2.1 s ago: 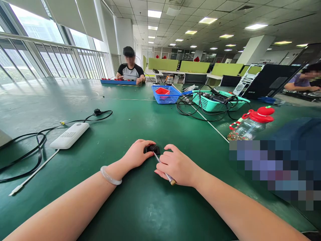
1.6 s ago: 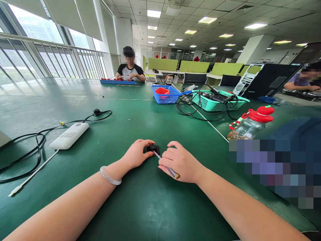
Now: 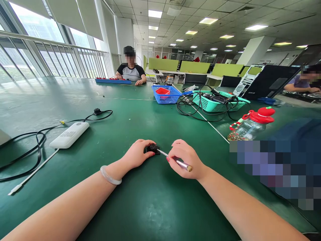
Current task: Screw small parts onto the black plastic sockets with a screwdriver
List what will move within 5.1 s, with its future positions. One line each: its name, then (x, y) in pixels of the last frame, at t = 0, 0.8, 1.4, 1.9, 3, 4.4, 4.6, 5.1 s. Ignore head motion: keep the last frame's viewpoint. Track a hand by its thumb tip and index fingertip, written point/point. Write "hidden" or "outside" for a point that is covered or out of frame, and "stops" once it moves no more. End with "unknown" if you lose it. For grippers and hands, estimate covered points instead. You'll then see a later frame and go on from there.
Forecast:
silver screwdriver: (175, 160) (171, 154) (176, 145) (176, 149) (176, 148) (188, 139) (187, 140) (181, 143)
small black and metal socket insert: hidden (156, 143) (170, 142) (170, 142) (170, 142) (169, 143) (168, 144) (158, 149)
left hand: (154, 152)/(156, 145) (154, 151)/(155, 143) (153, 153)/(156, 145) (153, 155)/(156, 146) (153, 154)/(155, 144) (142, 146)/(145, 144) (146, 145)/(151, 141) (153, 151)/(154, 145)
right hand: (169, 157)/(171, 163) (166, 153)/(167, 157) (174, 137)/(172, 147) (171, 141)/(173, 153) (171, 143)/(172, 152) (189, 129)/(186, 140) (188, 129)/(185, 141) (181, 132)/(179, 144)

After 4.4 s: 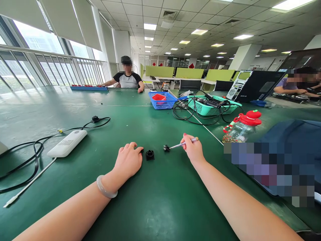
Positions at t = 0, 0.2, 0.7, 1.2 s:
silver screwdriver: (184, 143) (183, 144) (176, 148) (176, 147)
small black and metal socket insert: (166, 148) (164, 149) (155, 155) (156, 154)
left hand: (140, 151)/(143, 149) (143, 151)/(148, 147) (150, 156)/(151, 151) (157, 158)/(157, 150)
right hand: (184, 133)/(182, 144) (182, 134)/(181, 145) (176, 137)/(175, 148) (174, 138)/(173, 148)

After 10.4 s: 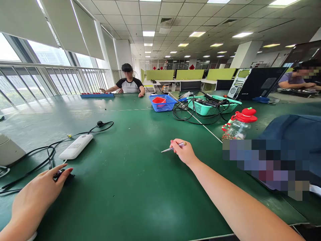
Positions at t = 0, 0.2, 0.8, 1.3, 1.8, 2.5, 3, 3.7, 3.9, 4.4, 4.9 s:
silver screwdriver: (174, 147) (174, 148) (174, 148) (174, 147) (174, 147) (173, 147) (169, 149) (157, 167) (158, 165) (155, 166) (155, 167)
black plastic socket: (69, 178) (69, 178) (69, 178) (69, 178) (68, 174) (66, 174) (101, 164) (144, 151) stops
right hand: (171, 140)/(172, 150) (171, 141)/(171, 150) (171, 141)/(171, 150) (171, 140)/(172, 149) (171, 141)/(171, 150) (170, 141)/(171, 150) (165, 147)/(165, 153) (152, 167)/(153, 168) (153, 166)/(155, 168) (151, 167)/(153, 169) (149, 166)/(152, 168)

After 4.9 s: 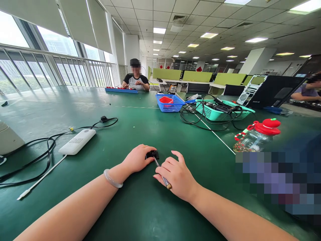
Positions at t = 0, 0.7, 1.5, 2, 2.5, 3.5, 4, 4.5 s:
silver screwdriver: (162, 174) (166, 172) (165, 173) (184, 178) (230, 189) (163, 174) stops

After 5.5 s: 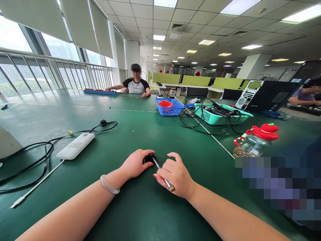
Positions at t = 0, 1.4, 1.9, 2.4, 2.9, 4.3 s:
silver screwdriver: (163, 175) (169, 161) (172, 161) (164, 174) (162, 169) (169, 164)
right hand: (157, 172)/(162, 178) (163, 156)/(166, 166) (166, 154)/(168, 165) (158, 170)/(162, 178) (157, 167)/(158, 175) (165, 159)/(166, 168)

